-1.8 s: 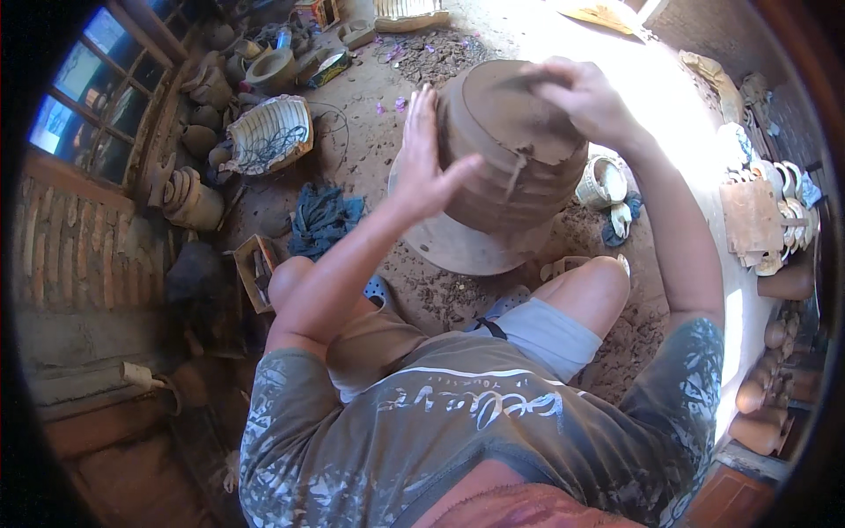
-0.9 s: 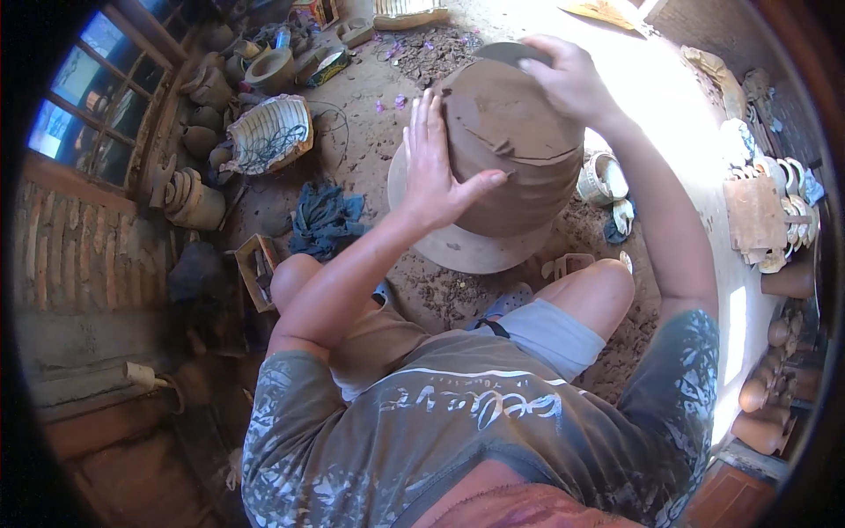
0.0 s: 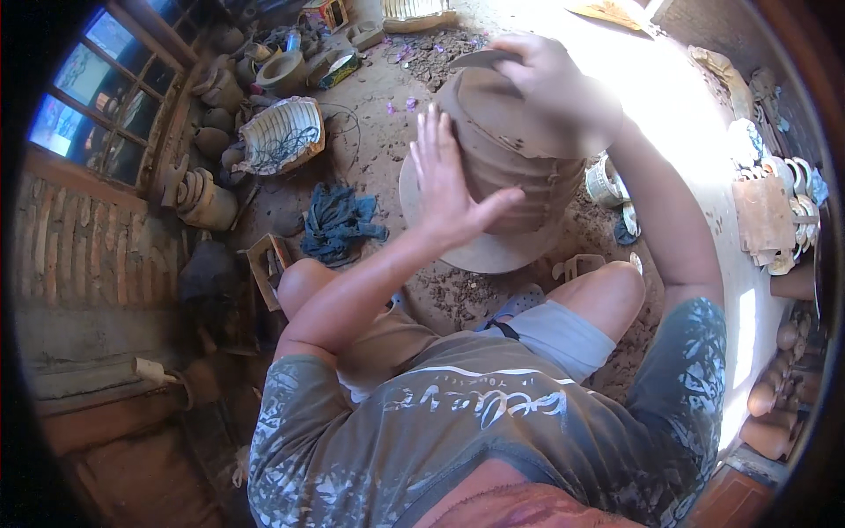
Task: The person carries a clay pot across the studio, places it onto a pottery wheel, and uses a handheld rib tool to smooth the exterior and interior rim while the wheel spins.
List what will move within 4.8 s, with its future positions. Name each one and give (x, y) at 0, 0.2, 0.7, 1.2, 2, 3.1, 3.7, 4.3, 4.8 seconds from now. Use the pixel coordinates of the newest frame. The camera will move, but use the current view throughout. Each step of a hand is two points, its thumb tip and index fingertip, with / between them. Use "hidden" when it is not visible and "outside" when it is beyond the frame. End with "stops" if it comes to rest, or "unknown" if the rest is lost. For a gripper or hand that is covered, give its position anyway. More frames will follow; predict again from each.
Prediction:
blue rib tool: (482, 58) (449, 86) (519, 65) (494, 121) (512, 138) (572, 85) (577, 106) (585, 189) (570, 180)
round pottery wheel: (481, 218) (477, 221) (483, 219) (481, 218) (488, 220) (490, 221) (460, 210) (471, 226) (486, 224)
left hand: (517, 195)/(437, 112) (512, 195)/(435, 106) (468, 152)/(426, 96) (473, 148)/(430, 79) (474, 156)/(439, 81) (492, 169)/(437, 85) (536, 224)/(480, 144) (475, 154)/(432, 83) (508, 160)/(476, 88)
right hand: (500, 63)/(488, 52) (463, 85)/(452, 78) (529, 77)/(513, 66) (507, 124)/(491, 114) (527, 141)/(510, 127) (581, 88)/(576, 73) (588, 111)/(588, 112) (589, 180)/(582, 156) (574, 167)/(573, 153)

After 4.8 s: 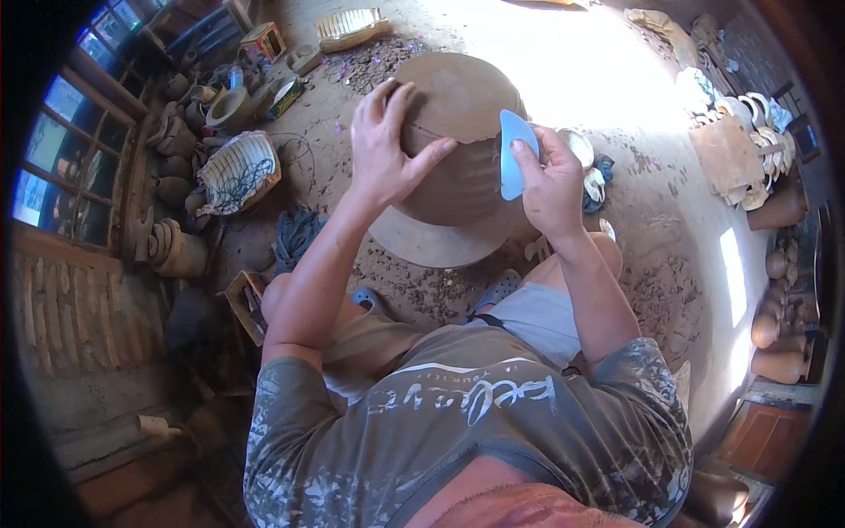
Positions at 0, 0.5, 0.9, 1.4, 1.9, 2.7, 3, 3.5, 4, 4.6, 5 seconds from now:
blue rib tool: (516, 154) (528, 143) (507, 146) (537, 140) (541, 131) (493, 141) (518, 135) (507, 173) (533, 121) (530, 121) (509, 138)
left hand: (452, 148)/(409, 86) (462, 149)/(418, 88) (487, 150)/(427, 99) (455, 151)/(411, 83) (453, 150)/(399, 79) (478, 145)/(428, 91) (464, 152)/(423, 85) (473, 161)/(428, 95) (492, 141)/(475, 102) (492, 141)/(472, 97) (494, 152)/(487, 105)
right hand: (517, 141)/(514, 128) (530, 130)/(529, 116) (517, 149)/(516, 133) (538, 127)/(538, 116) (543, 124)/(541, 115) (494, 153)/(491, 138) (533, 146)/(522, 133) (530, 173)/(513, 165) (533, 105)/(526, 97) (529, 110)/(526, 100) (517, 131)/(511, 121)

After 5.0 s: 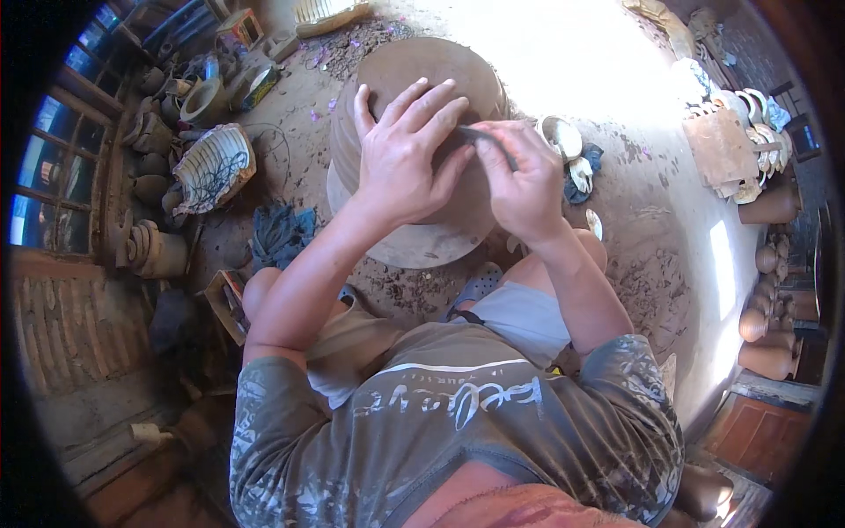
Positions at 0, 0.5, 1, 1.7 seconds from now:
blue rib tool: (485, 139) (507, 118) (521, 116) (511, 121)
left hand: (467, 152)/(460, 100) (449, 148)/(423, 89) (452, 176)/(422, 97) (430, 153)/(365, 75)
right hand: (494, 130)/(487, 119) (511, 111)/(503, 96) (522, 106)/(520, 89) (516, 114)/(509, 100)

